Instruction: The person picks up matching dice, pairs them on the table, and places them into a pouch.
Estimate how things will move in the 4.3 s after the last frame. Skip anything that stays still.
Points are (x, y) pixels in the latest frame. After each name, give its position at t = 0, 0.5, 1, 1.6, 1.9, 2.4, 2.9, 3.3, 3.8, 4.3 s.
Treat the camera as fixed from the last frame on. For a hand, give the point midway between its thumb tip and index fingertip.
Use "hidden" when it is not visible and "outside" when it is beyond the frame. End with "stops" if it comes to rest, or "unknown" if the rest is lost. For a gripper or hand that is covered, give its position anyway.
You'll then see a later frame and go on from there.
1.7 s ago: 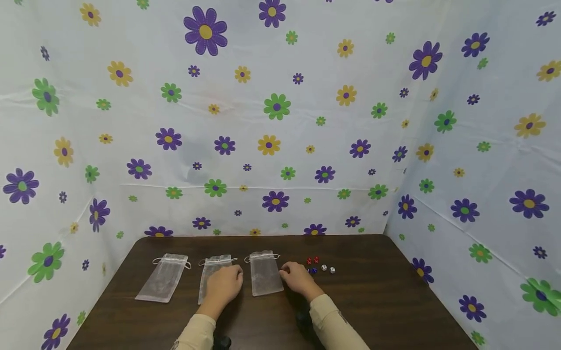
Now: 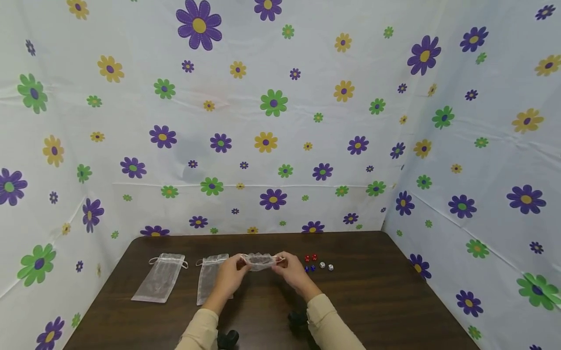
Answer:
sheer white drawstring pouch: (259, 262) (262, 273) (262, 274) (262, 275) (262, 275) (262, 276) stops
left hand: (248, 268) (248, 283) (248, 284) (244, 279) (251, 272) (253, 274) (253, 280) stops
right hand: (272, 269) (273, 284) (273, 286) (273, 287) (272, 287) (272, 289) (271, 289) (270, 291) (275, 287) (299, 265)

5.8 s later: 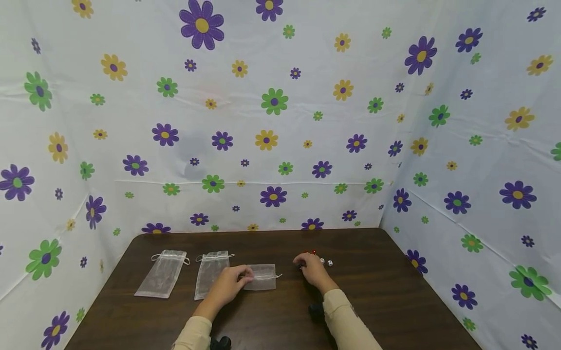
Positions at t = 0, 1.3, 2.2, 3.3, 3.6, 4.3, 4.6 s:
blue die: hidden (312, 264) (305, 267) (301, 270) (300, 271) hidden hidden
right hand: (298, 268) (309, 265) (304, 270) (295, 274) stops

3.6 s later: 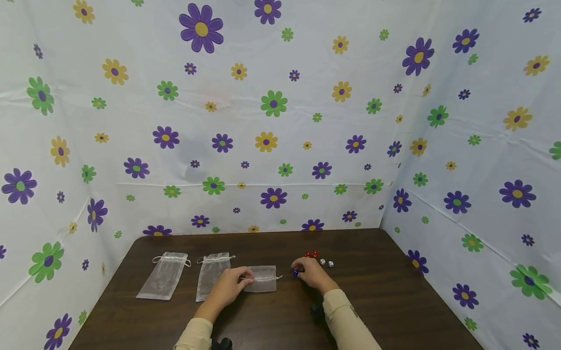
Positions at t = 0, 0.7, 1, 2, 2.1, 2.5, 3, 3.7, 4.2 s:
blue die: (296, 274) (296, 272) (296, 272) (290, 263) (289, 263) (287, 262) (285, 262) stops
right hand: (295, 275) (293, 275) (293, 275) (287, 267) (286, 266) (285, 265) (282, 265) (280, 264) (277, 264)

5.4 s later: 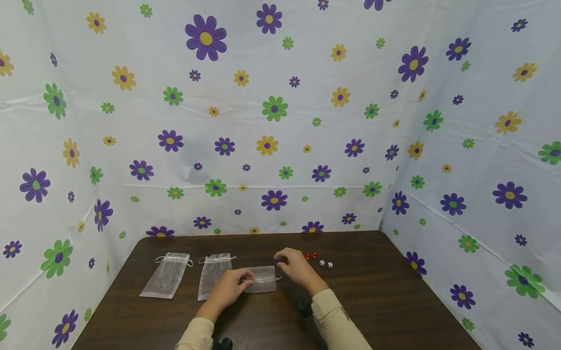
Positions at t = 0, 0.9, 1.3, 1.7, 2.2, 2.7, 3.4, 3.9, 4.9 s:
blue die: (278, 262) (274, 264) (273, 265) (271, 266) (269, 268) (268, 268) (267, 269) (268, 288) (268, 288)
right hand: (275, 264) (271, 267) (270, 268) (268, 269) (267, 270) (265, 271) (264, 272) (265, 271) (277, 269)

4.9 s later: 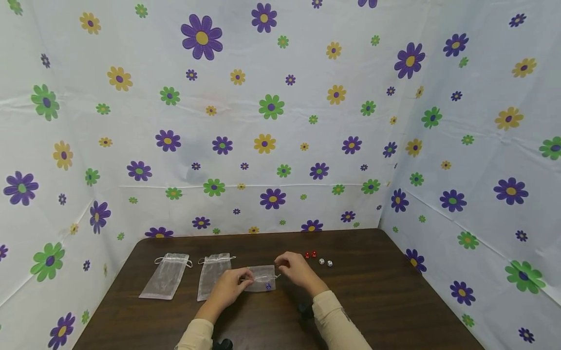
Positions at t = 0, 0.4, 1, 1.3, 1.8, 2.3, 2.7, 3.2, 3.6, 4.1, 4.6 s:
blue die: hidden hidden hidden hidden hidden (298, 272) (297, 272) (296, 271) (294, 267) (291, 265) (287, 264)
right hand: (276, 268) (280, 269) (288, 270) (292, 271) (295, 271) (295, 274) (296, 275) (295, 275) (292, 270) (289, 268) (285, 268)

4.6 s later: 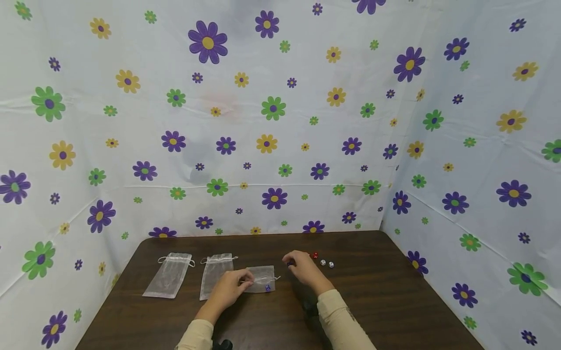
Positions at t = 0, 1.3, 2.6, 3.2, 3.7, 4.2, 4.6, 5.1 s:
blue die: (288, 263) (275, 265) (265, 267) (262, 269) (262, 270) (261, 291) stops
right hand: (285, 267) (273, 269) (262, 271) (259, 272) (259, 273) (259, 272) (265, 272) (267, 284)

